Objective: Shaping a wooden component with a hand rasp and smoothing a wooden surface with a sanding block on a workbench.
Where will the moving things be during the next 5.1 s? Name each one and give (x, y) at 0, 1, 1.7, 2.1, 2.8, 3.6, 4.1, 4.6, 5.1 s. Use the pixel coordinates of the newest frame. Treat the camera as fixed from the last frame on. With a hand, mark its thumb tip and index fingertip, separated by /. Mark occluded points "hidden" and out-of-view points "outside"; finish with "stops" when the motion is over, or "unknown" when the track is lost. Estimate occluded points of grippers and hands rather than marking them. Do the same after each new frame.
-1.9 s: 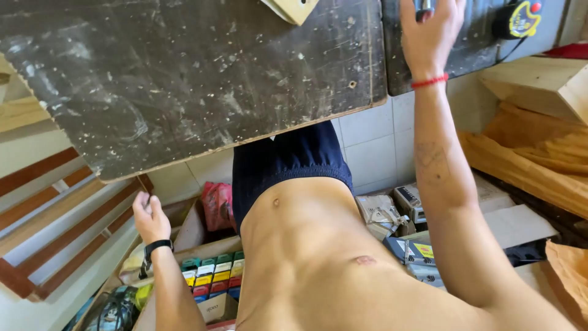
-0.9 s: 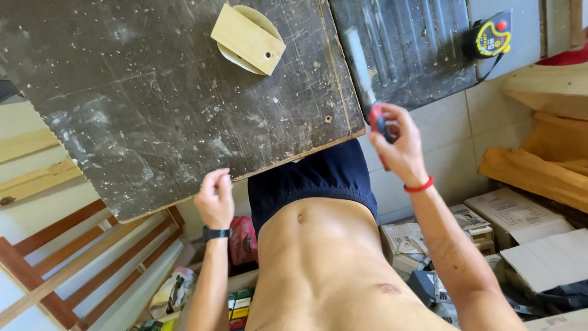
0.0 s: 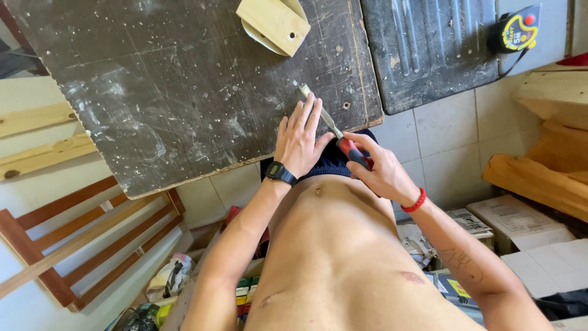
chisel with red and black handle: (339, 134) (332, 133) (332, 129) (334, 132) (330, 127) (334, 127) (337, 129) stops
left hand: (332, 133)/(319, 99) (324, 146)/(316, 98) (325, 148)/(314, 96) stops
right hand: (351, 163)/(345, 132) (339, 160)/(336, 134) (340, 154)/(335, 132) (341, 157)/(336, 135) (337, 156)/(334, 132) (340, 153)/(336, 130) (349, 153)/(343, 133) stops

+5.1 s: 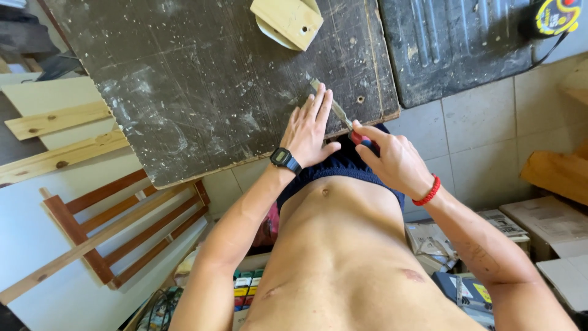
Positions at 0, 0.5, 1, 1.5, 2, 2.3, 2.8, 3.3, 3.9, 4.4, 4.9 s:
left hand: (339, 147)/(329, 92) (338, 148)/(329, 92) (341, 147)/(326, 87) (343, 145)/(328, 86) (339, 142)/(325, 84) (342, 150)/(331, 91) (342, 148)/(325, 87) (347, 157)/(328, 91) (344, 148)/(326, 87) stops
right hand: (360, 148)/(354, 129) (360, 145)/(352, 127) (354, 141)/(348, 126) (354, 140)/(346, 125) (349, 140)/(344, 127) (353, 144)/(349, 132) (346, 143)/(342, 129) (348, 144)/(344, 131) stops

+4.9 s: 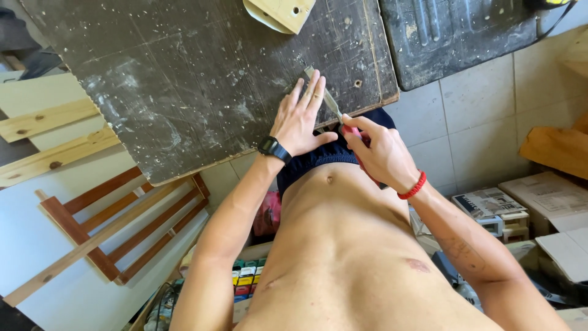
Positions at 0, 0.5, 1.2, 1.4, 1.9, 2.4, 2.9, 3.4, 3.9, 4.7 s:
chisel with red and black handle: (340, 117) (333, 108) (381, 113) (401, 106) (452, 111) (437, 106) (315, 100) (314, 115) (310, 124) (337, 128)
left hand: (340, 139)/(322, 78) (331, 130)/(316, 70) (336, 132)/(327, 94) (342, 135)/(335, 98) (335, 131)/(331, 95) (333, 128)/(330, 95) (324, 119)/(308, 87) (317, 126)/(314, 101) (313, 136)/(309, 114) (366, 149)/(363, 123)
right hand: (348, 136)/(343, 124) (341, 130)/(335, 116) (394, 154)/(395, 117) (407, 145)/(411, 109) (450, 144)/(454, 114) (436, 144)/(442, 107) (334, 155)/(328, 96) (338, 158)/(324, 114) (342, 155)/(325, 123) (360, 151)/(362, 139)

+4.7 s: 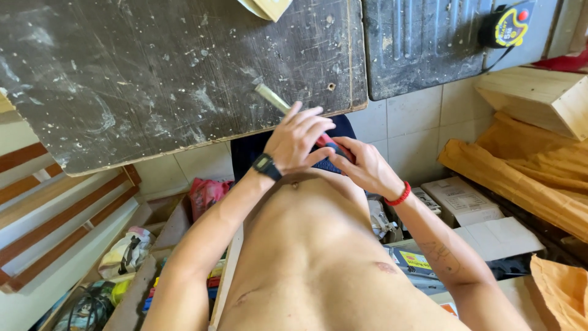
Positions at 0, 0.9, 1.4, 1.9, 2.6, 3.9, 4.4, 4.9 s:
chisel with red and black handle: (308, 127) (360, 123) (359, 127) (360, 126) (357, 117) (360, 122) (359, 111) (360, 120)
left hand: (336, 152)/(334, 125) (396, 156)/(391, 144) (394, 158)/(390, 146) (395, 158)/(390, 145) (392, 150)/(388, 138) (390, 156)/(385, 142) (390, 144)/(384, 132) (391, 153)/(385, 141)
right hand: (330, 154)/(331, 141) (369, 171)/(360, 166) (365, 177)/(355, 174) (366, 175)/(359, 174) (360, 163)/(356, 168) (367, 166)/(363, 174) (363, 156)/(359, 161) (363, 163)/(361, 177)

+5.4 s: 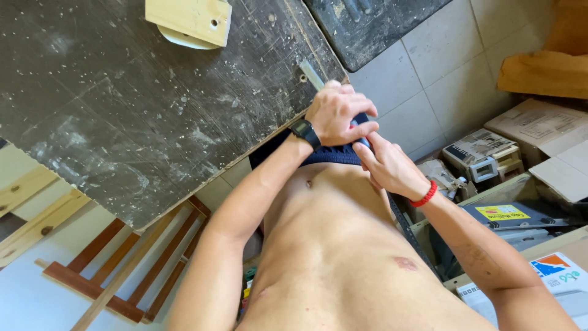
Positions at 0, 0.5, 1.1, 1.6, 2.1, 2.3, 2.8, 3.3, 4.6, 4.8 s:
chisel with red and black handle: (335, 106) (331, 99) (337, 108) (331, 102) (337, 106) (337, 106) (346, 113) (339, 103) (337, 99) (346, 108)
left hand: (380, 125)/(372, 114) (374, 118)/(367, 107) (379, 128)/(371, 114) (375, 122)/(368, 111) (381, 125)/(375, 115) (383, 124)/(376, 113) (387, 138)/(380, 126) (384, 124)/(375, 115) (382, 122)/(374, 111) (390, 128)/(382, 120)
right hand: (357, 145)/(361, 154) (350, 140)/(353, 148) (355, 148)/(358, 155) (349, 146)/(354, 155) (355, 148)/(357, 159) (354, 147)/(356, 163) (362, 155)/(365, 170) (357, 149)/(357, 159) (355, 143)/(358, 159) (364, 148)/(368, 164)

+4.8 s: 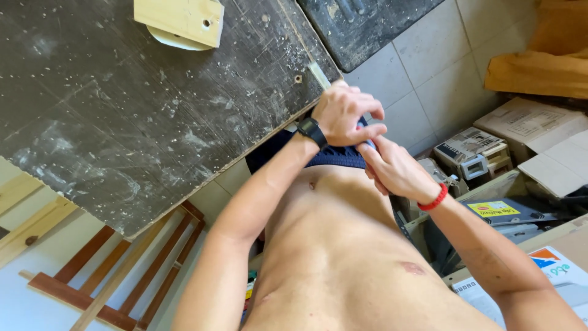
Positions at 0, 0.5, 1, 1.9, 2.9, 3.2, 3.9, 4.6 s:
chisel with red and black handle: (343, 108) (335, 101) (338, 107) (332, 106) (319, 97) (322, 102) (327, 102) (330, 104)
left hand: (387, 128)/(379, 119) (380, 123)/(371, 112) (381, 128)/(373, 117) (373, 122)/(367, 114) (360, 113)/(355, 105) (362, 117)/(356, 110) (366, 118)/(359, 112) (369, 120)/(366, 112)
right hand: (361, 148)/(366, 164) (354, 144)/(358, 158) (359, 147)/(362, 158) (354, 145)/(357, 156) (341, 139)/(344, 152) (344, 142)/(348, 155) (347, 144)/(351, 158) (351, 146)/(355, 156)

